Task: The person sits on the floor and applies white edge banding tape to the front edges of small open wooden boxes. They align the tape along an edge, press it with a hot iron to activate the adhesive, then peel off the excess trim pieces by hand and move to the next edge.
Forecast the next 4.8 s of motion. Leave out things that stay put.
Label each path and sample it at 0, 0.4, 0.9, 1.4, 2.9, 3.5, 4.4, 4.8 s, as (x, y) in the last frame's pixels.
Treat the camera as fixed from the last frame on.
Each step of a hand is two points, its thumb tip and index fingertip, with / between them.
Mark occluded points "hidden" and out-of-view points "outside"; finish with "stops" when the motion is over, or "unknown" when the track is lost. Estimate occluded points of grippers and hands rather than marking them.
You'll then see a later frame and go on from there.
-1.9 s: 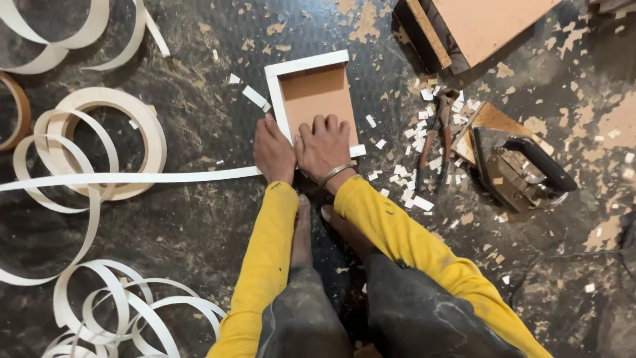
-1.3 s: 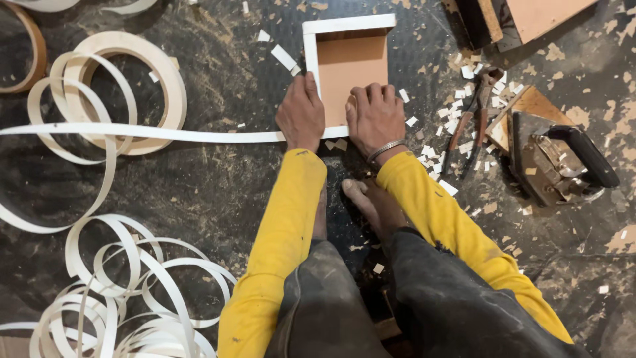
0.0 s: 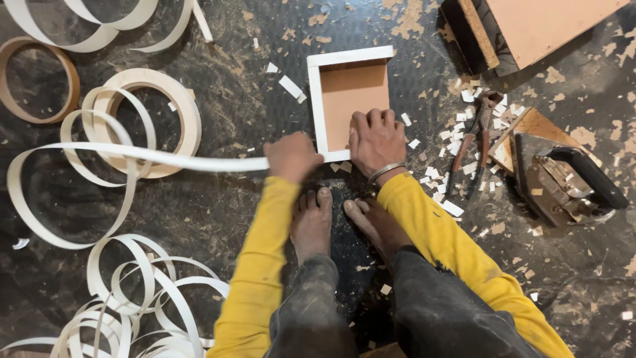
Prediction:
white-edged wooden box: (352, 102) (353, 104) (350, 100) (368, 107) (370, 126) (371, 104) (362, 84) (363, 83)
long white edge banding strip: (179, 161) (183, 183) (172, 155) stops
old clothes iron: (564, 184) (564, 184) (564, 184) (564, 184) (424, 169) (529, 206) (565, 161) (565, 161)
left hand: (320, 153)/(314, 151) (316, 157)/(312, 156) (336, 103)/(300, 83) (315, 147)/(336, 114) (384, 173)/(377, 155) (375, 159)/(373, 140) (397, 125)/(391, 82) (392, 142)/(372, 94)
right hand: (354, 132)/(359, 116) (354, 133)/(358, 116) (350, 135)/(356, 115) (362, 209)/(350, 195) (438, 150)/(458, 144) (375, 212)/(378, 195) (394, 74)/(401, 68) (393, 75)/(408, 64)

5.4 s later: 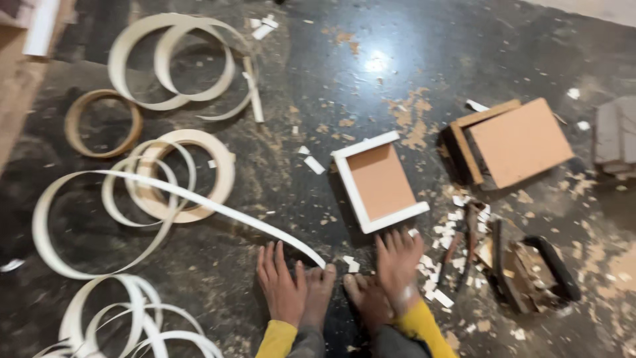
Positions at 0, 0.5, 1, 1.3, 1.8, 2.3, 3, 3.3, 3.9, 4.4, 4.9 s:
open particleboard box: (519, 144) (519, 144) (511, 150) (489, 169) (458, 163) (398, 200) (352, 192) (363, 189) (361, 190) (357, 194) (357, 195)
dark-sided particleboard box: (465, 147) (465, 147) (465, 147) (442, 165) stops
long white edge banding strip: (189, 196) (205, 195) (217, 210) (243, 219) (282, 212) (228, 261) (215, 274) (237, 244) (246, 249) (250, 252) (265, 252)
left hand: (301, 262)/(280, 241) (287, 243)/(294, 227) (306, 254)/(309, 243) (331, 241)/(333, 233) (439, 204)/(442, 216) (308, 228)/(312, 225) (340, 240)/(335, 227) (353, 237)/(352, 223) (357, 240)/(358, 226) (353, 245)/(356, 227) (358, 246)/(356, 236)
right hand: (404, 220)/(388, 207) (452, 182)/(478, 169) (506, 155)/(513, 163) (466, 197)/(491, 198) (471, 159)/(492, 168) (382, 245)/(425, 213) (369, 238)/(375, 225) (383, 242)/(394, 217) (388, 241)/(387, 226) (384, 247)/(382, 234) (352, 300)/(342, 284)

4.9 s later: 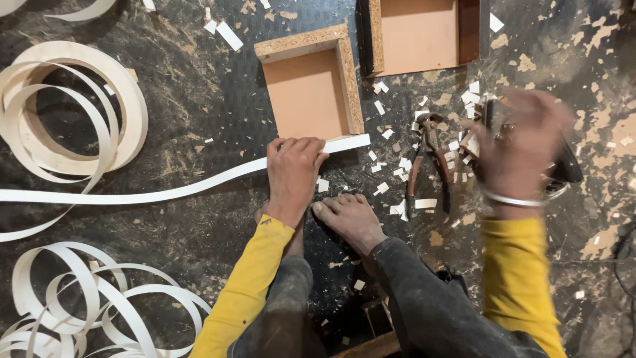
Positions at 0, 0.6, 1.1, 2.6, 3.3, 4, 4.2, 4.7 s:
long white edge banding strip: (189, 189) (176, 192) (174, 194) (163, 192) (158, 186) (163, 204) (165, 198) (168, 193)
old clothes iron: (542, 159) (456, 169) (414, 158) (345, 158) (332, 152) (385, 146) (383, 147) (367, 148)
left hand: (326, 155)/(322, 144) (332, 153)/(328, 143) (335, 153)/(332, 142) (299, 162)/(292, 149) (268, 164)/(262, 160) (302, 166)/(295, 147) stops
right hand: (330, 212)/(316, 199) (340, 207)/(330, 191) (408, 158)/(432, 149) (332, 161)/(357, 146) (320, 160)/(341, 144) (366, 143)/(398, 135) (365, 143)/(396, 135) (353, 149)/(377, 140)

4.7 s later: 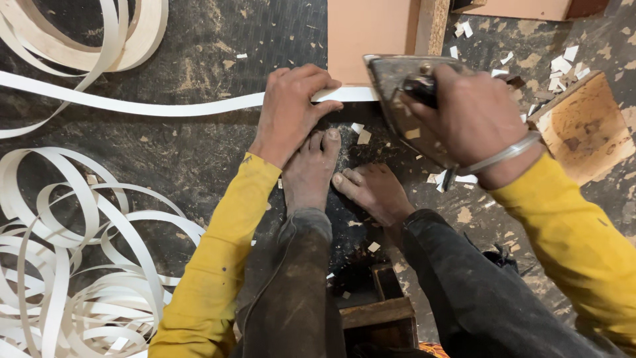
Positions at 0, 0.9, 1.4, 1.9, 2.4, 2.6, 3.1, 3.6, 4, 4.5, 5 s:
open particleboard box: (384, 38) (384, 38) (384, 38) (386, 23) (381, 12) (386, 17) (383, 17) (371, 7) (375, 12) stops
long white edge banding strip: (184, 110) (171, 105) (195, 118) (189, 120) (175, 113) (176, 86) (168, 76) (168, 78) (155, 77) (184, 84) (183, 84)
old clothes iron: (415, 102) (383, 92) (553, 133) (609, 155) stops
left hand: (340, 107)/(333, 86) (299, 93)/(288, 91) (324, 102)/(328, 72) (342, 104)/(342, 83) (372, 40)/(371, 25) (360, 36)/(353, 39) (338, 22)/(342, 32) (342, 6)/(334, 14) outside/(348, 17) (352, 0)/(351, 27) (349, 9)/(343, 29)
right hand: (409, 100)/(438, 94) (387, 113)/(407, 94) (347, 191)/(336, 180) (350, 178)/(338, 166) (376, 102)/(379, 91) (369, 101)/(375, 86) (355, 75)/(363, 57) (381, 28)/outside (418, 28)/outside (428, 22)/(430, 11) (418, 82)/(417, 79)

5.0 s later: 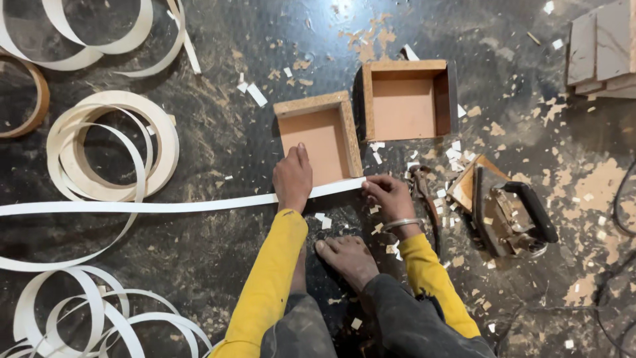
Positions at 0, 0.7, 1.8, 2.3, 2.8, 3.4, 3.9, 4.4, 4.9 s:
open particleboard box: (320, 144) (316, 146) (321, 144) (324, 143) (327, 140) (326, 139) (324, 142) (306, 159) (317, 150)
long white edge banding strip: (184, 207) (203, 207) (180, 207) (152, 207) (153, 186) (158, 181) (127, 192) (143, 219) (142, 205)
small white tape offcut: hidden hidden (344, 135) (368, 141) hidden hidden hidden hidden hidden
left hand: (302, 141)/(302, 153) (309, 146)/(303, 160) (298, 140)/(305, 155) (300, 135)/(315, 150) (273, 140)/(274, 131) (291, 184)/(285, 178) (259, 181)/(255, 183) (281, 210)/(276, 202) (279, 181)/(282, 175)
right hand: (365, 180)/(364, 178) (360, 183)/(365, 185) (337, 161)/(356, 142) (367, 144)/(370, 139) (354, 160)/(341, 149) (316, 220)/(302, 189) (311, 214)/(298, 184) (352, 163)/(327, 151) (366, 169)/(373, 165)

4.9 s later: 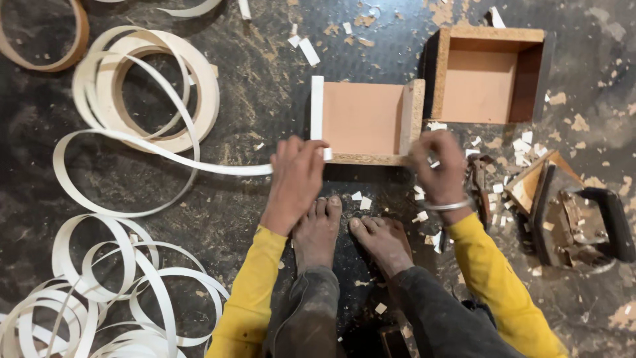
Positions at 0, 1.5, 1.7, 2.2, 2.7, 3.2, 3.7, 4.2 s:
long white edge banding strip: (179, 159) (242, 163) (245, 163) (249, 161) (253, 162) (249, 161) (247, 160) (243, 158)
old clothes iron: (578, 221) (578, 221) (578, 221) (573, 222) (467, 201) (448, 187) (441, 182) (404, 176)
left hand: (321, 151)/(324, 145) (392, 171)/(392, 158) (391, 170)/(390, 163) (380, 174)/(390, 161) (391, 170)/(392, 159) (392, 169)/(390, 157) (350, 169)/(348, 156) (337, 168)/(334, 153)
right hand: (416, 149)/(425, 145) (420, 175)/(424, 163) (430, 171)/(436, 151) (397, 233)/(390, 217) (486, 194)/(499, 183) (457, 186)/(479, 178) (444, 181)/(468, 174) (407, 176)/(428, 166)

